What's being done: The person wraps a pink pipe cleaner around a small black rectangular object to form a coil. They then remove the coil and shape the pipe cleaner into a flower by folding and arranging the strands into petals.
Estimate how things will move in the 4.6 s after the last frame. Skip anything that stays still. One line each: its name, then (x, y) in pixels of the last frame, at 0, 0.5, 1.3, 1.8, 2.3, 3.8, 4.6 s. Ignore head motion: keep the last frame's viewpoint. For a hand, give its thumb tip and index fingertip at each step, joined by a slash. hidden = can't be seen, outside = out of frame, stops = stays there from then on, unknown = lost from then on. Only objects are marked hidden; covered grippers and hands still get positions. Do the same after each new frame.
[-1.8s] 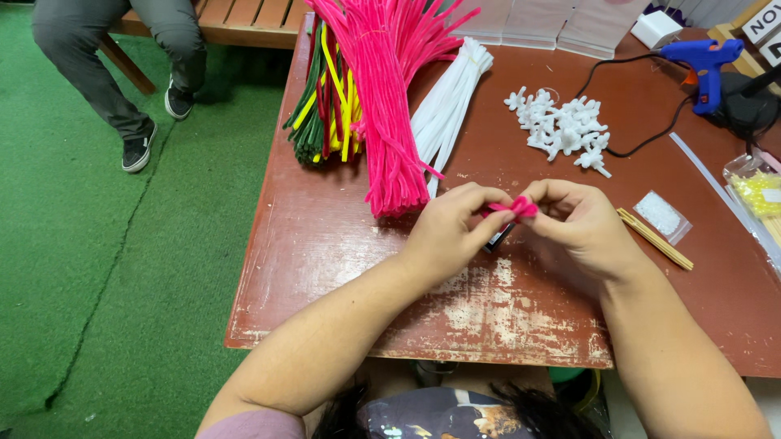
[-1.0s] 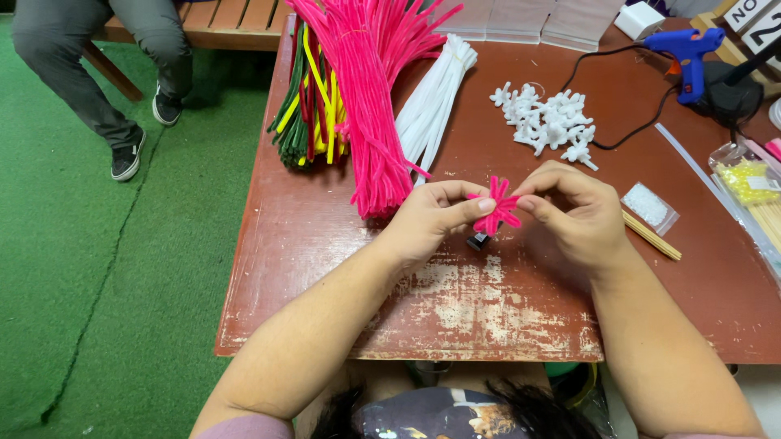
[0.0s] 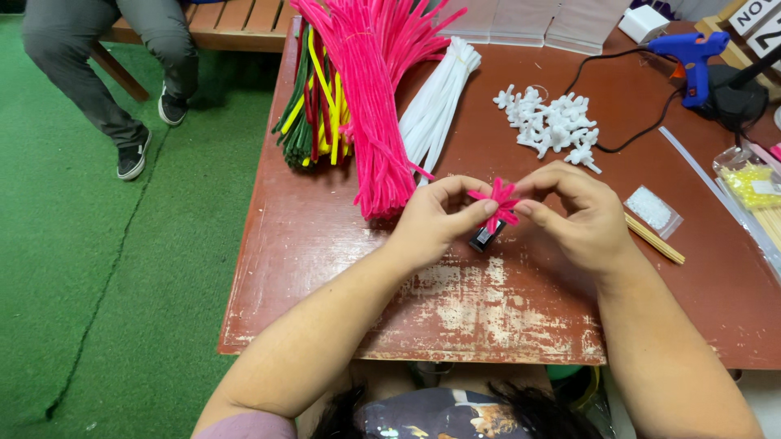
pink pipe cleaner flower: (498, 204) (504, 211) (505, 212) (509, 193) (511, 210) (494, 199) (486, 191)
left hand: (497, 206)/(494, 193) (505, 225)/(509, 204) (494, 204)/(496, 200) (505, 216)/(503, 186) (498, 215)/(509, 201) (496, 198)/(490, 184) (487, 190)/(479, 172)
right hand: (516, 202)/(517, 192) (511, 206)/(506, 212) (511, 210)/(508, 211) (520, 195)/(519, 194) (509, 222)/(508, 220) (495, 202)/(501, 201) (503, 197)/(510, 189)

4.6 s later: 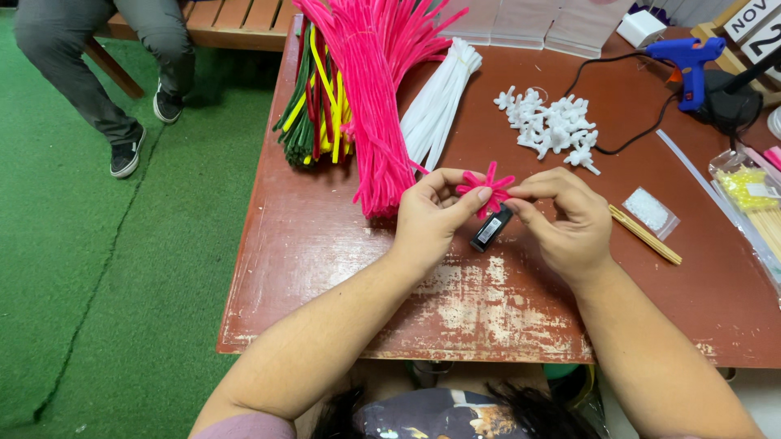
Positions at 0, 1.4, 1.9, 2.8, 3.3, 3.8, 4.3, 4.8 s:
pink pipe cleaner flower: (488, 190) (494, 203) (495, 202) (499, 205) (492, 202) (503, 206) (496, 202) (501, 217)
left hand: (489, 190)/(481, 172) (490, 213)/(491, 196) (495, 206)/(489, 189) (497, 208)/(505, 186) (493, 203)/(490, 189) (501, 212)/(503, 196) (498, 207)/(486, 167) (501, 221)/(492, 180)
right hand: (505, 197)/(512, 189) (501, 211)/(501, 208) (512, 202)/(515, 188) (514, 204)/(509, 214) (505, 206)/(507, 200) (506, 209)/(510, 206) (518, 203)/(518, 193) (515, 212)/(516, 212)

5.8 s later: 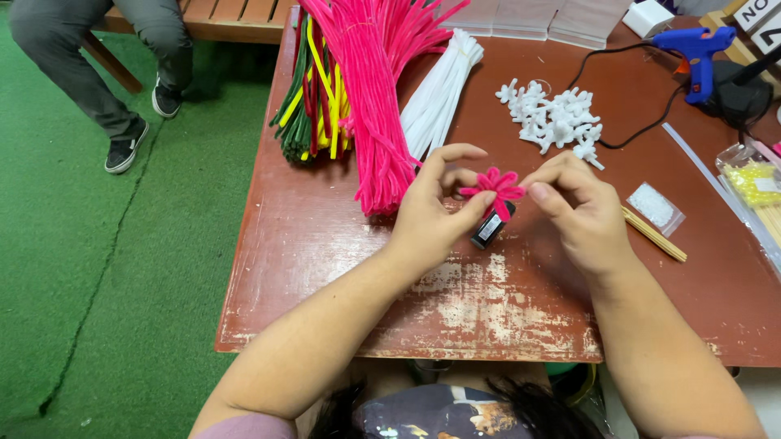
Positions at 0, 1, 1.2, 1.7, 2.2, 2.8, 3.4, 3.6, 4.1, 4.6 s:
pink pipe cleaner flower: (494, 190) (503, 195) (498, 192) (491, 187) (496, 192) (496, 191) (493, 193) (492, 192) (492, 197) (509, 214)
left hand: (491, 198)/(480, 154) (500, 202)/(497, 163) (495, 199)/(489, 158) (491, 195)/(476, 151) (493, 197)/(476, 154) (493, 195)/(483, 175) (493, 194)/(487, 183) (490, 196)/(487, 188) (491, 201)/(489, 196) (508, 217)/(508, 210)
right hand: (530, 184)/(522, 185) (511, 200)/(518, 200) (514, 197)/(516, 196) (519, 196)/(527, 170) (519, 194)/(528, 186) (522, 194)/(527, 177) (515, 186)/(517, 181) (512, 194)/(515, 186) (510, 205)/(514, 198) (520, 199)/(522, 207)

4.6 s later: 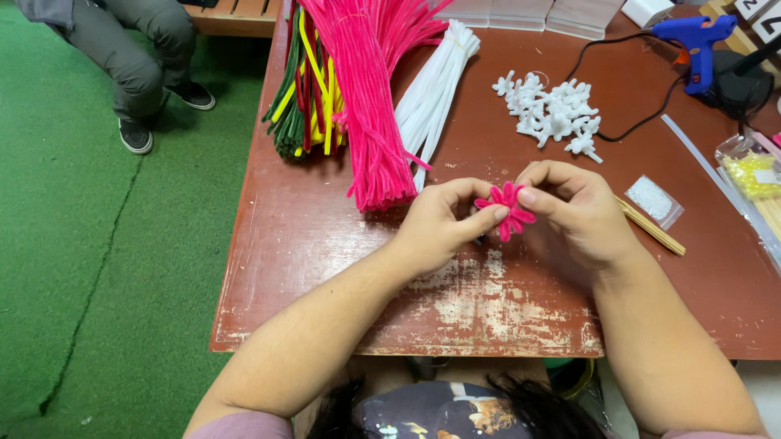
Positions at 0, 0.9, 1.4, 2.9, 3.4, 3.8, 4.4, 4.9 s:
pink pipe cleaner flower: (505, 209) (498, 201) (496, 183) (499, 193) (502, 176) (492, 165) (485, 176) (485, 177)
left hand: (505, 212)/(505, 205) (500, 202)/(497, 194) (488, 186)/(483, 179) (490, 188)/(486, 187) (494, 189)/(490, 181) (487, 179)/(474, 158) (485, 180)/(476, 171) (492, 184)/(474, 166)
right hand: (517, 193)/(519, 201) (524, 187)/(522, 198) (508, 195)/(513, 200) (496, 201)/(501, 190) (520, 174)/(519, 167) (504, 189)/(505, 188) (514, 183)/(510, 191) (503, 189)/(501, 181)

